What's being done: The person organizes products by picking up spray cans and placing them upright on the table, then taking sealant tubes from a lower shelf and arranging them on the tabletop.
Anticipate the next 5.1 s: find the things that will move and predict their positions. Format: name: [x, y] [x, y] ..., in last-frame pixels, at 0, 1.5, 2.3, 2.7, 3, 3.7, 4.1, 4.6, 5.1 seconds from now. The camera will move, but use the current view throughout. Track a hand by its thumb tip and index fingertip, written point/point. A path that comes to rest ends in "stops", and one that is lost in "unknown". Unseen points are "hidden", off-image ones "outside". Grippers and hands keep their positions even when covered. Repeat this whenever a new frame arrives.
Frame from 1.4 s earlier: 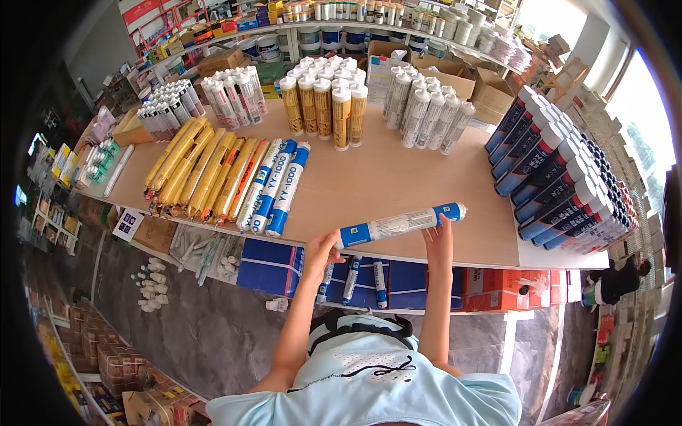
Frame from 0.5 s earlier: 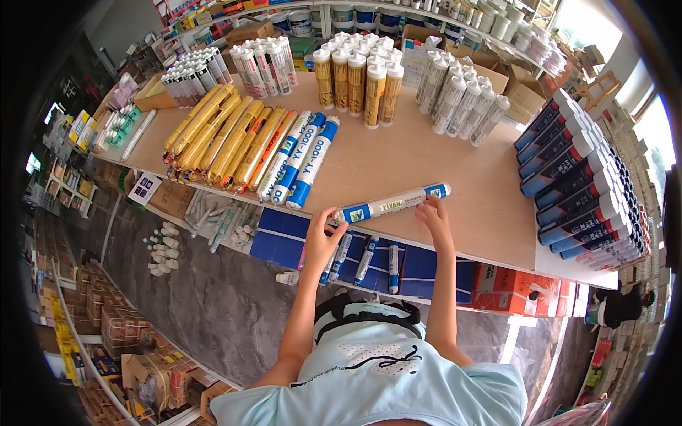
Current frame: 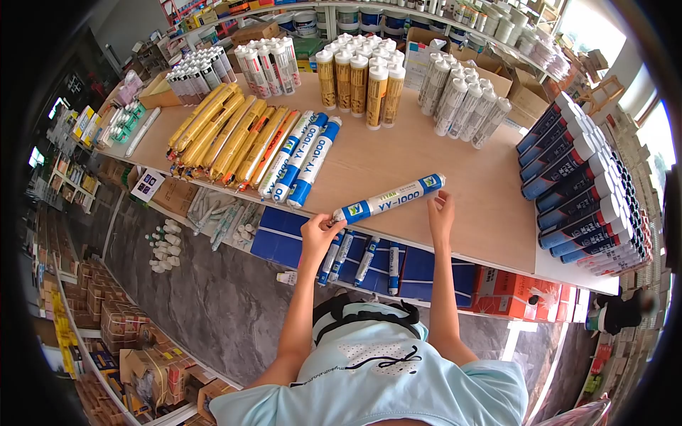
blue and white sealant tube: [389, 199] [386, 198] [328, 185] [327, 182] [325, 170] [323, 167] [321, 167] [323, 164] [326, 163]
left hand: [343, 223]/[336, 217] [333, 225]/[333, 222] [302, 238]/[301, 236] [305, 235]/[304, 236] [312, 223]/[311, 224] [308, 217]/[306, 219] [308, 218]/[288, 210] [309, 214]/[291, 207] [279, 207]/[270, 201]
right hand: [429, 200]/[439, 193] [432, 165]/[434, 175] [349, 138]/[356, 143] [335, 179]/[344, 167] [326, 180]/[340, 163] [321, 178]/[336, 161] [315, 182]/[331, 165] [318, 180]/[338, 164] [310, 191]/[335, 173]

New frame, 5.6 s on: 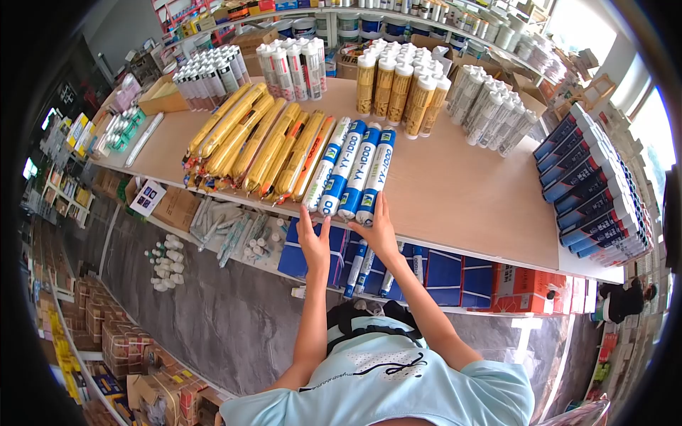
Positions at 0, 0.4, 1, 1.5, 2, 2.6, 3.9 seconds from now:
left hand: [327, 219]/[302, 205] [328, 218]/[303, 205] [328, 214]/[307, 201] [350, 218]/[340, 214] [351, 216]/[341, 213] [395, 246]/[391, 236] [418, 304]/[417, 300]
right hand: [351, 224]/[384, 191] [351, 223]/[384, 190] [349, 222]/[382, 189] [361, 221]/[379, 188] [361, 218]/[379, 186] [395, 238]/[410, 213] [425, 329]/[429, 325]

